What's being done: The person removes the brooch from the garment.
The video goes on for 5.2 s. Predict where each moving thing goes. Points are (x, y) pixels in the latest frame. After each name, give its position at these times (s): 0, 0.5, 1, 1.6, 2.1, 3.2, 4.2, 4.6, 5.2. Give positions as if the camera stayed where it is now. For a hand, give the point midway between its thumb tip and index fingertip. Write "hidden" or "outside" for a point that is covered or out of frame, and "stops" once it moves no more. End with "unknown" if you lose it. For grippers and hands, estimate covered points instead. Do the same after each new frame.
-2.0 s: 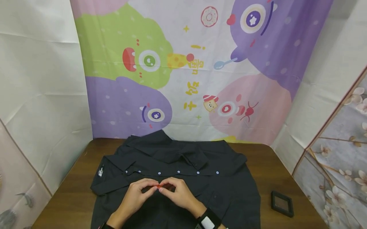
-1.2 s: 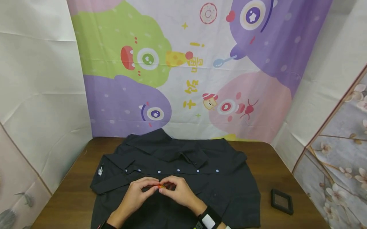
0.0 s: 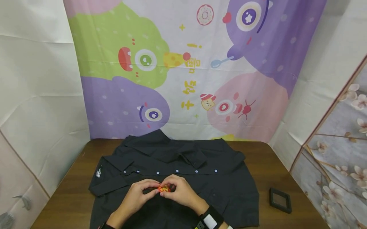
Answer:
round red and yellow brooch: (164, 189) (165, 188) (165, 188) (167, 185) (169, 181) (182, 170) (193, 168) (197, 169) (200, 171)
left hand: (160, 185) (159, 184) (160, 183) (161, 181) (162, 179) (157, 173) (153, 172) (150, 177) (149, 184)
right hand: (160, 186) (160, 187) (161, 186) (162, 183) (165, 179) (177, 168) (187, 166) (192, 167) (194, 169)

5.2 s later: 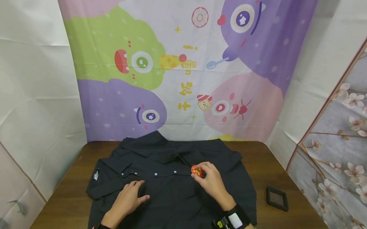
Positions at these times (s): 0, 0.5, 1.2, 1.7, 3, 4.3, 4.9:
round red and yellow brooch: (197, 171) (199, 171) (200, 172) (200, 172) (207, 169) (216, 169) (220, 168)
left hand: (147, 186) (146, 191) (145, 194) (146, 195) stops
right hand: (191, 169) (193, 169) (194, 169) (194, 170) (201, 167) (210, 166) (213, 166)

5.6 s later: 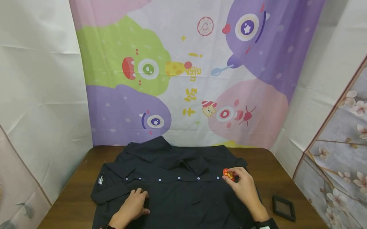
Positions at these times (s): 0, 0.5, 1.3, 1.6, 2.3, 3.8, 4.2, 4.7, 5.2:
round red and yellow brooch: (229, 174) (231, 176) (238, 177) (241, 178) (247, 179) (265, 188) (268, 190) (271, 191) (273, 195)
right hand: (221, 172) (224, 173) (231, 174) (233, 175) (238, 175) (256, 184) (258, 185) (262, 187) (264, 190)

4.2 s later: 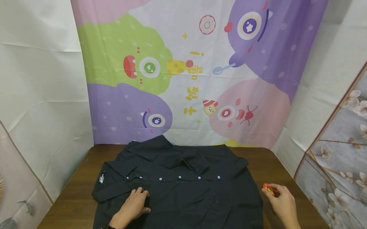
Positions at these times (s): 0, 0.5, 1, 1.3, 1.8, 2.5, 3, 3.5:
round red and yellow brooch: (269, 190) (272, 191) (274, 194) (277, 196) (279, 200) (286, 201) stops
right hand: (259, 185) (263, 186) (265, 190) (267, 191) (269, 194) (275, 195) stops

